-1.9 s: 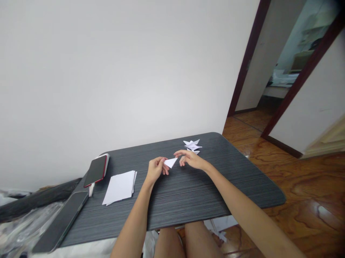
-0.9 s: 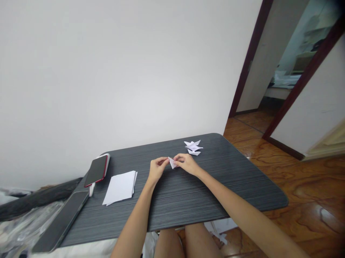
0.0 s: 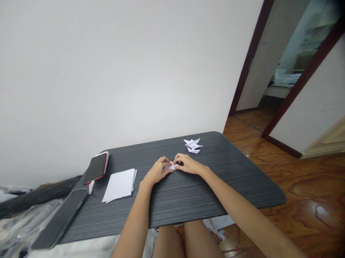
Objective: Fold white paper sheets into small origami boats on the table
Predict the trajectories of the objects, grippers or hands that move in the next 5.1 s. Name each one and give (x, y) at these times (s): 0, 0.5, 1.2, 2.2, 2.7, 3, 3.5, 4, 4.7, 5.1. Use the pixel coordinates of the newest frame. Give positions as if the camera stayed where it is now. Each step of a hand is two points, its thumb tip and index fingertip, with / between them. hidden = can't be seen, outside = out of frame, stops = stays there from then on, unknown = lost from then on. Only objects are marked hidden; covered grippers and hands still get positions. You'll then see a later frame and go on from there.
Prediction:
left hand: (173, 171)/(174, 166) (172, 169)/(174, 165) (172, 166)/(174, 165) (172, 166)/(173, 165) (172, 165)/(174, 163) (171, 164)/(174, 162) (172, 164)/(174, 162) (168, 163)/(169, 164) (162, 165)/(167, 166) (162, 164)/(167, 165)
right hand: (175, 168)/(173, 166) (175, 167)/(173, 166) (175, 166)/(172, 165) (175, 163)/(174, 165) (174, 163)/(173, 164) (174, 162)/(172, 162) (175, 161)/(173, 162) (175, 161)/(174, 163) (180, 161)/(178, 162) (179, 160)/(179, 162)

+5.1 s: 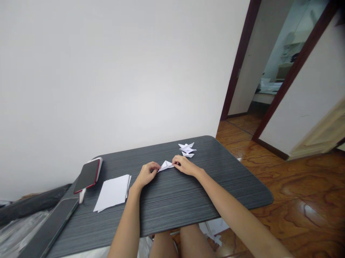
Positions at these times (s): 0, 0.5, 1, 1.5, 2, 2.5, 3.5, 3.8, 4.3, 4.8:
left hand: (156, 170)/(162, 170) (164, 171)/(165, 169) (165, 167)/(166, 166) (165, 165)/(168, 163) (167, 166)/(170, 164) (168, 166)/(170, 163) (162, 163)/(167, 161) (161, 161)/(165, 160) (166, 163)/(165, 159) (167, 163)/(168, 166)
right hand: (174, 164)/(173, 167) (174, 165)/(173, 167) (171, 163)/(169, 165) (170, 161)/(169, 162) (168, 164)/(165, 157) (168, 166)/(164, 158) (172, 163)/(166, 159) (169, 160)/(165, 160) (168, 162)/(168, 160) (167, 163)/(168, 167)

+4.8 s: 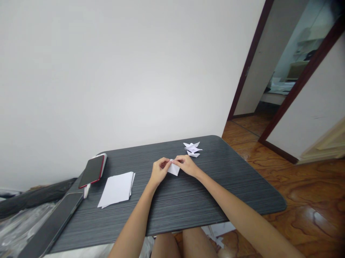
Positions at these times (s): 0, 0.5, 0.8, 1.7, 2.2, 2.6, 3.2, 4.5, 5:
folded white origami paper: (174, 168) (172, 165) (172, 158) (170, 158) (170, 161) (170, 163) (172, 162) (171, 163) (173, 165)
left hand: (172, 162)/(173, 164) (167, 159)/(168, 163) (171, 160)/(169, 157) (167, 158)/(166, 156) (172, 162)/(174, 158) (170, 161)/(173, 159) (170, 160)/(174, 157) (172, 162)/(172, 153) (173, 168)/(174, 156)
right hand: (172, 162)/(173, 166) (171, 162)/(171, 164) (174, 160)/(174, 159) (174, 159)/(172, 156) (175, 161)/(170, 156) (175, 162)/(171, 161) (175, 160)/(171, 158) (174, 164)/(171, 161) (176, 166)/(173, 163)

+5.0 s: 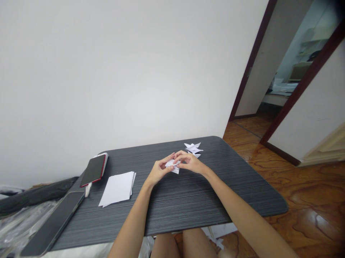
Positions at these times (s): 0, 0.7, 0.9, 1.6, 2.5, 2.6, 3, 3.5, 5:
folded white origami paper: (174, 166) (174, 166) (173, 165) (175, 158) (175, 159) (176, 160) (176, 159) (177, 161) (178, 163)
left hand: (174, 168)/(175, 156) (174, 167)/(177, 157) (174, 166)/(176, 157) (170, 161)/(172, 158) (170, 160)/(171, 158) (171, 161)/(173, 158) (172, 162)/(171, 160) (171, 162)/(172, 163) (176, 164)/(177, 164)
right hand: (177, 167)/(174, 164) (175, 163)/(172, 162) (176, 162)/(171, 162) (176, 161)/(174, 158) (178, 161)/(179, 157) (177, 163)/(178, 158) (177, 159)/(178, 158) (177, 162)/(177, 161) (176, 162)/(179, 161)

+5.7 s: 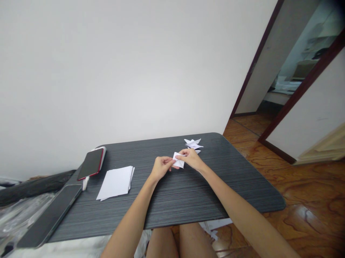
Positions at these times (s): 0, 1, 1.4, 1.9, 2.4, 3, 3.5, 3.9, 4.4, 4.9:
left hand: (177, 160)/(178, 162) (177, 161)/(177, 164) (176, 161)/(176, 164) (169, 156)/(171, 157) (172, 156)/(174, 158) (171, 157)/(172, 155) (171, 157)/(172, 153) (172, 160)/(173, 160) (173, 161)/(174, 162) (173, 159)/(172, 166)
right hand: (176, 157)/(178, 158) (176, 162)/(174, 159) (177, 159)/(174, 155) (177, 163)/(170, 155) (176, 156)/(175, 159) (179, 157)/(173, 156) (178, 154)/(173, 155) (175, 158)/(174, 158) (175, 159)/(173, 158) (176, 157)/(174, 162)

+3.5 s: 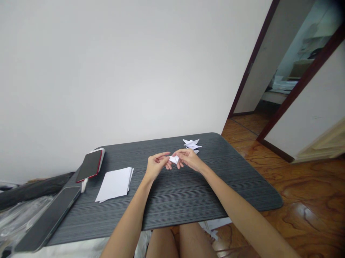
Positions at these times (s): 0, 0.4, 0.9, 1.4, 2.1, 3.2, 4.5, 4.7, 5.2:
left hand: (170, 158)/(171, 154) (170, 160)/(171, 160) (172, 161)/(173, 163) (171, 160)/(171, 167) (171, 159)/(173, 162) (172, 159)/(171, 152) (169, 157)/(169, 154) (171, 158)/(170, 154) (173, 161)/(173, 164)
right hand: (177, 155)/(172, 155) (174, 158)/(173, 158) (174, 160)/(172, 159) (174, 157)/(173, 162) (175, 160)/(173, 151) (170, 158)/(168, 151) (172, 158)/(168, 152) (171, 157)/(170, 155) (170, 158)/(169, 158)

